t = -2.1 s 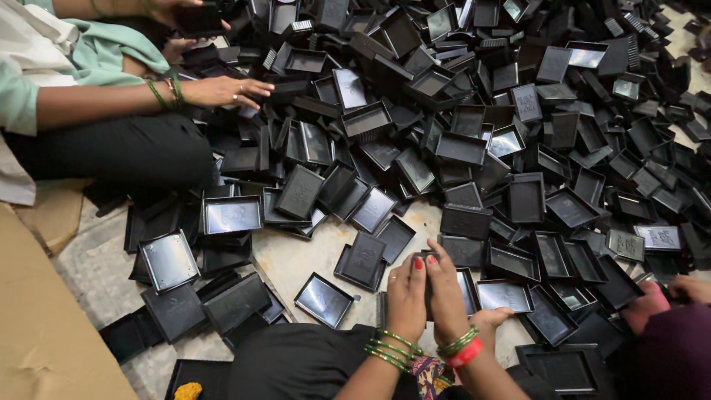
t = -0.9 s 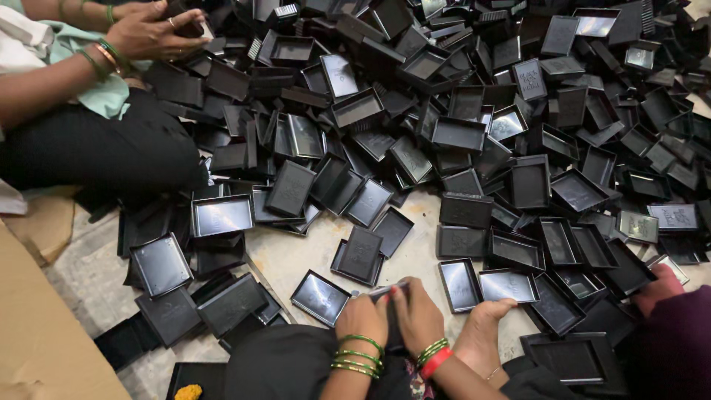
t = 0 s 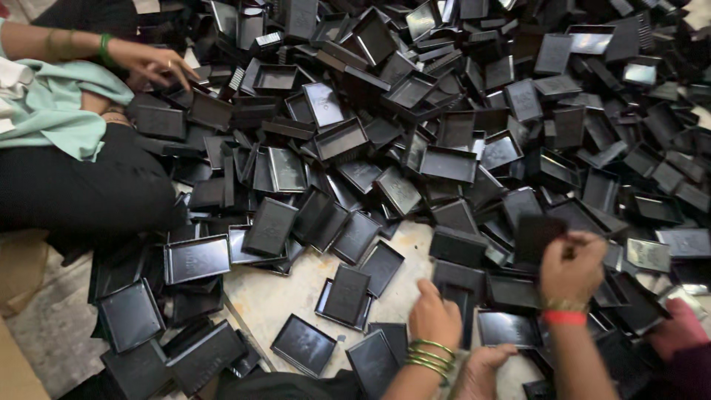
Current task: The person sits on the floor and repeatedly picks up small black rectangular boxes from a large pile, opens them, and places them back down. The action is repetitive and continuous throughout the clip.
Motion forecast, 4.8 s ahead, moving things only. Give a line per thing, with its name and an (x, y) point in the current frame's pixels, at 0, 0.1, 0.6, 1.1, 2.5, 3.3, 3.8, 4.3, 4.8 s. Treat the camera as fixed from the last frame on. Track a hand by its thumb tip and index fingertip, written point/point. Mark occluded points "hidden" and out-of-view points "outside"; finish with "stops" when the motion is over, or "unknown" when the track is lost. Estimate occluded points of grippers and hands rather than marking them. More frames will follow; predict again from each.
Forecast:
black plastic box: (539, 239) (502, 286) (412, 328) (415, 323) (391, 388) stops
black plastic box: hidden hidden (437, 226) (437, 226) (438, 219) (419, 267) (409, 284) (418, 291) (401, 291)
left hand: (449, 290)/(431, 275) (447, 283)/(428, 266) (382, 287)/(391, 275) (397, 286)/(410, 264) (399, 252)/(382, 246) (396, 225)/(405, 225) (375, 244)/(399, 242) (379, 246)/(409, 245) (369, 255)/(405, 254)
right hand: (554, 232)/(567, 230) (515, 268)/(530, 255) (433, 306)/(415, 278) (427, 310)/(429, 265) (415, 224)/(452, 193) (417, 277)/(430, 232) (399, 297)/(423, 233) (415, 291)/(422, 244) (404, 295)/(402, 255)

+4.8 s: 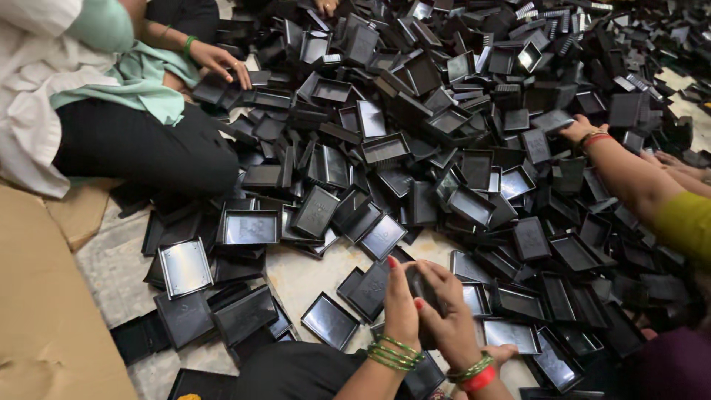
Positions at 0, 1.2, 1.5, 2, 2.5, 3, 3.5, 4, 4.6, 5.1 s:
black plastic box: (422, 293) (404, 356) (400, 370) hidden hidden hidden hidden hidden hidden hidden
black plastic box: hidden (467, 216) (502, 252) (433, 300) (423, 297) (422, 318) (404, 322) (418, 310) hidden hidden
left hand: (391, 261)/(421, 267) (448, 204)/(441, 165) (462, 222)/(440, 180) (451, 304)/(436, 279) (418, 299)/(420, 282) (422, 313)/(406, 310) (412, 309)/(393, 311) (421, 295)/(392, 304) unknown
right hand: (421, 301)/(421, 265) (461, 234)/(466, 190) (491, 251)/(503, 241) (457, 306)/(435, 289) (437, 304)/(433, 269) (433, 301)/(437, 295) (410, 308)/(400, 305) (430, 291)/(411, 289) outside (382, 313)/(388, 264)

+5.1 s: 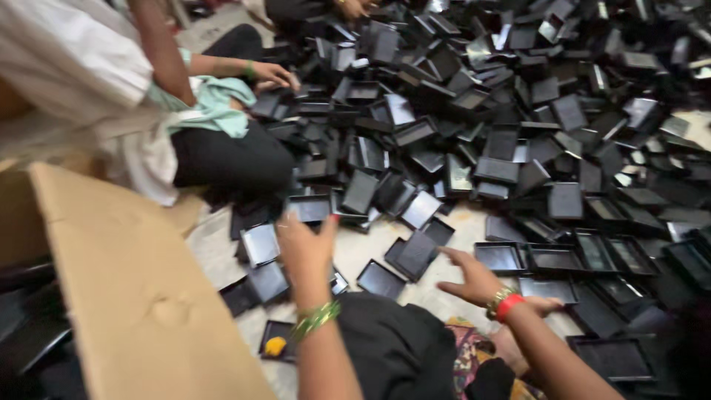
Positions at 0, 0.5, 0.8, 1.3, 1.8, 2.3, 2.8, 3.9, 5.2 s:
black plastic box: (499, 257) (482, 270) (493, 281) (458, 284) (484, 272) (470, 266) (442, 255) (436, 285) (436, 285)
black plastic box: hidden hidden hidden hidden hidden hidden (490, 261) (482, 257) (461, 261)
left hand: (328, 218)/(289, 212) (360, 228)/(314, 217) (361, 207)/(333, 205) (369, 217)/(320, 216) (381, 232)/(349, 211) (457, 249)/(443, 242) (444, 249)/(446, 255) (310, 250)/(315, 243) (450, 248)/(455, 253)
right hand: (431, 287)/(432, 243) (490, 300)/(484, 251) (489, 297)/(490, 291) (455, 319)/(461, 275) (485, 279)/(489, 251) (483, 273)/(474, 245) (462, 278)/(461, 255) (474, 270)/(490, 237) (463, 273)/(471, 239)

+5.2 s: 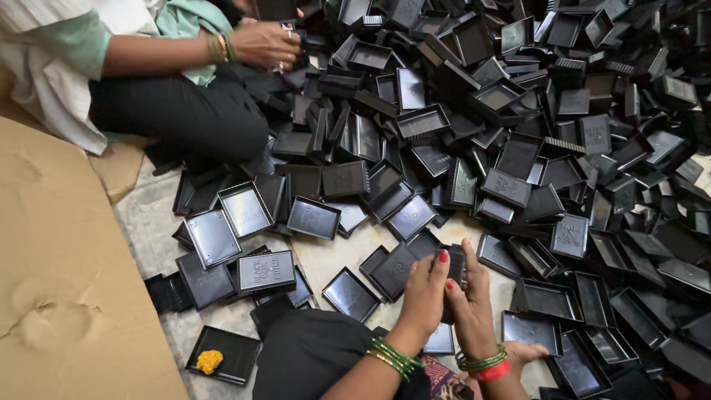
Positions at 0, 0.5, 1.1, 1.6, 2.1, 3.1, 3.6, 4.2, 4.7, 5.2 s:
black plastic box: (450, 276) (445, 285) (443, 325) (456, 335) hidden hidden hidden hidden hidden hidden
black plastic box: (397, 270) (397, 270) (397, 270) (393, 261) (430, 268) hidden hidden hidden hidden hidden
black plastic box: hidden hidden hidden hidden hidden (360, 214) (407, 256) (447, 277) (474, 331) (451, 309)
left hand: (439, 257)/(442, 260) (423, 252)/(431, 260) (323, 252)/(318, 240) (322, 255)/(295, 226) (432, 246)/(433, 243) (319, 203)/(325, 204) (395, 226)/(410, 226) (448, 262)/(439, 265) (453, 319)/(415, 309) (446, 292)/(411, 299)
right hand: (448, 285)/(463, 248) (457, 283)/(448, 261) (444, 300)/(461, 281) (401, 272)/(393, 236) (438, 269)/(441, 237) (367, 231)/(377, 209) (415, 268)/(418, 229) (462, 261)/(465, 252) (458, 313)/(468, 285) (432, 278)/(447, 287)

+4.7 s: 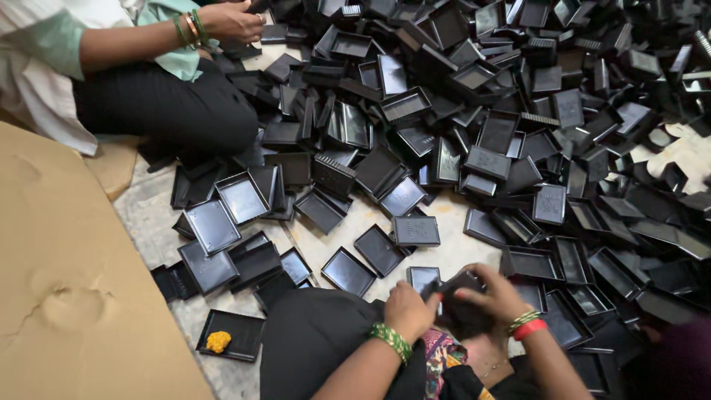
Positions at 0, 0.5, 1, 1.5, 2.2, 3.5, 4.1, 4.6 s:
black plastic box: (464, 302) (442, 282) (436, 294) (443, 298) stops
black plastic box: hidden hidden hidden hidden hidden (388, 205) (409, 219) (423, 206)
left hand: (446, 295)/(410, 290) (437, 271)/(405, 281) (432, 270)/(398, 255) (226, 296)/(157, 236) (384, 191)/(348, 193) (369, 209)/(364, 193) (413, 232)/(409, 213) (420, 216)/(427, 203)
right hand: (450, 289)/(458, 263) (423, 256)/(438, 265) (444, 267)/(461, 250) (297, 291)/(276, 261) (380, 221)/(362, 211) (471, 267)/(486, 252) (420, 223)/(412, 185) (447, 219)/(440, 203)

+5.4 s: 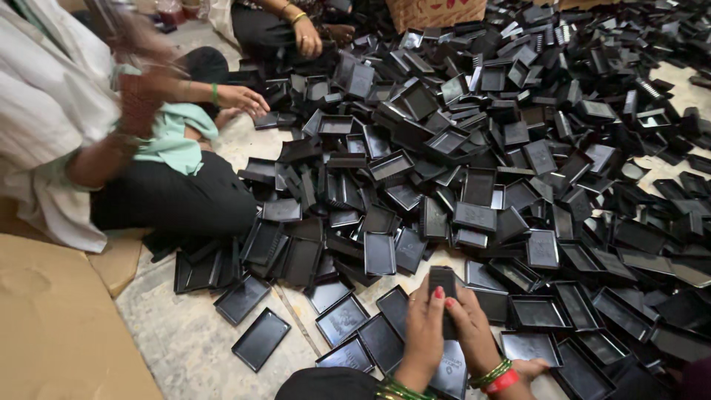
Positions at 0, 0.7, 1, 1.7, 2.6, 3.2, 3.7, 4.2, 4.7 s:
black plastic box: (443, 298) (465, 376) (455, 373) (455, 373) (455, 373) hidden hidden hidden hidden
black plastic box: hidden hidden hidden (425, 290) (394, 287) (392, 296) (432, 336) (392, 371) (392, 371)
left hand: (437, 291)/(441, 275) (465, 369)/(438, 374) (435, 312)/(407, 307) (400, 248)/(363, 228) (410, 280)/(402, 262) (397, 278)/(393, 262) (450, 303)/(429, 316) (337, 284)/(332, 279) (349, 281)/(340, 281)
right hand: (449, 301)/(443, 280) (474, 361)/(483, 367) (470, 335)/(487, 344) (424, 307)/(444, 268) (424, 305)/(426, 268) (415, 305)/(411, 279) (461, 335)/(459, 324) (458, 320)/(467, 305) (394, 320)/(384, 277)

